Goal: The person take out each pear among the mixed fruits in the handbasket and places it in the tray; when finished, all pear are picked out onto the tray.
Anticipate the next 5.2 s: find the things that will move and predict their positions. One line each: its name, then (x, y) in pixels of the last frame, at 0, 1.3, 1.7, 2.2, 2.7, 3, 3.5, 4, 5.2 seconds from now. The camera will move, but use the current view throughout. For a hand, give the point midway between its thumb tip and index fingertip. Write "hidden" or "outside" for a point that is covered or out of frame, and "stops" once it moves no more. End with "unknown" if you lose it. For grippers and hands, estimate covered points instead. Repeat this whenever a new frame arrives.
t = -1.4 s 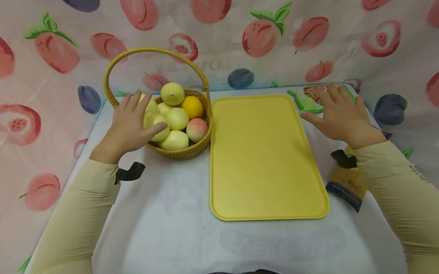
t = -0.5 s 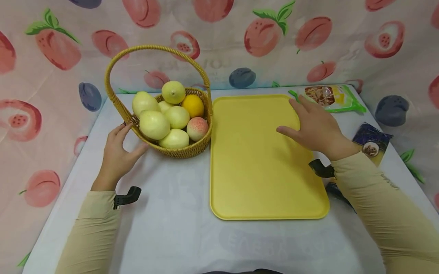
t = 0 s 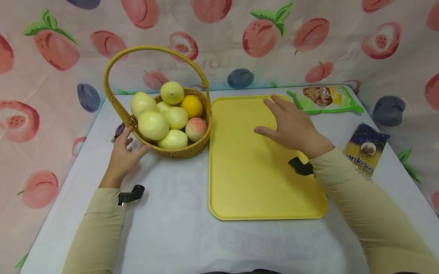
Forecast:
pale yellow pear: (153, 126) (153, 126) (153, 126) (153, 126) (150, 128) (150, 128) (155, 124) (168, 124) (225, 122)
right hand: (262, 115) (182, 118) (169, 119) (154, 121) (152, 121) (152, 121) (158, 118) (170, 119) (228, 118)

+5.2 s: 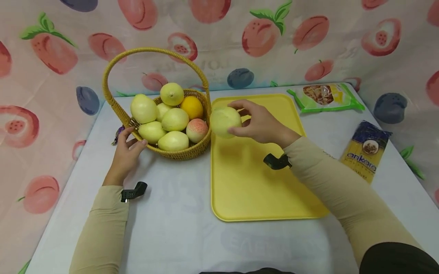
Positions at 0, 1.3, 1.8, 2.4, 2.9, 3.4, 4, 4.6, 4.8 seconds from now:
pale yellow pear: (226, 123) (242, 106) (237, 104) (242, 99) stops
right hand: (229, 118) (244, 103) (241, 101) (246, 97) (247, 97) (252, 90) (243, 98) (219, 115) (206, 120)

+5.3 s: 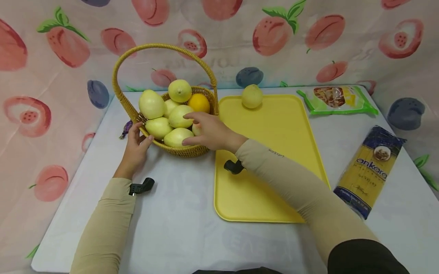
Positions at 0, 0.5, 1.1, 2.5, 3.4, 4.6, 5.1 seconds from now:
pale yellow pear: (179, 139) (179, 139) (177, 138) (176, 138) (176, 130) (215, 119) (226, 120)
right hand: (185, 129) (175, 133) (177, 135) (175, 135) (179, 124) (220, 114) (228, 116)

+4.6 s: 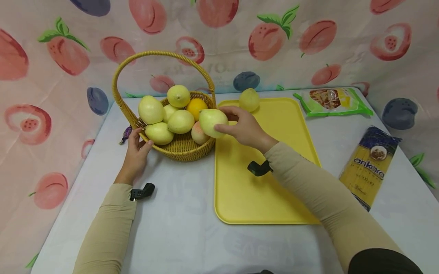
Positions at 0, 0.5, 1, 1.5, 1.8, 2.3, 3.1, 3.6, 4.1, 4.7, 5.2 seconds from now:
pale yellow pear: (213, 123) (224, 123) (240, 119) (264, 110) (275, 105) (282, 104) (280, 102) stops
right hand: (218, 118) (226, 119) (241, 115) (267, 107) (277, 102) (286, 100) (283, 99) (284, 97) (284, 97) (288, 91) (283, 88)

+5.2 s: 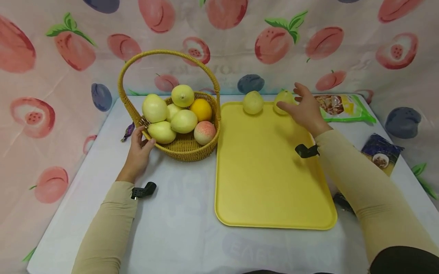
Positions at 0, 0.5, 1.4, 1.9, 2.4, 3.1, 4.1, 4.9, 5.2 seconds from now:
right hand: (287, 92) (260, 108) (206, 132) (189, 128) (183, 123) stops

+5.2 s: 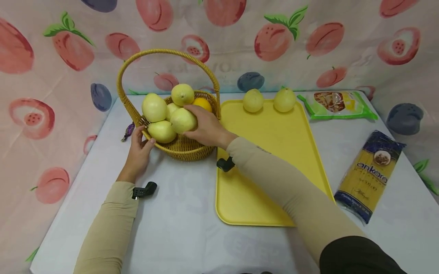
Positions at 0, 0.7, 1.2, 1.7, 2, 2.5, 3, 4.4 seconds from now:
pale yellow pear: (183, 121) (199, 117) (229, 110) (258, 112) (261, 113) (259, 114) stops
right hand: (185, 119) (202, 116) (232, 111) (261, 112) (264, 110) (261, 111) (260, 113) (260, 115)

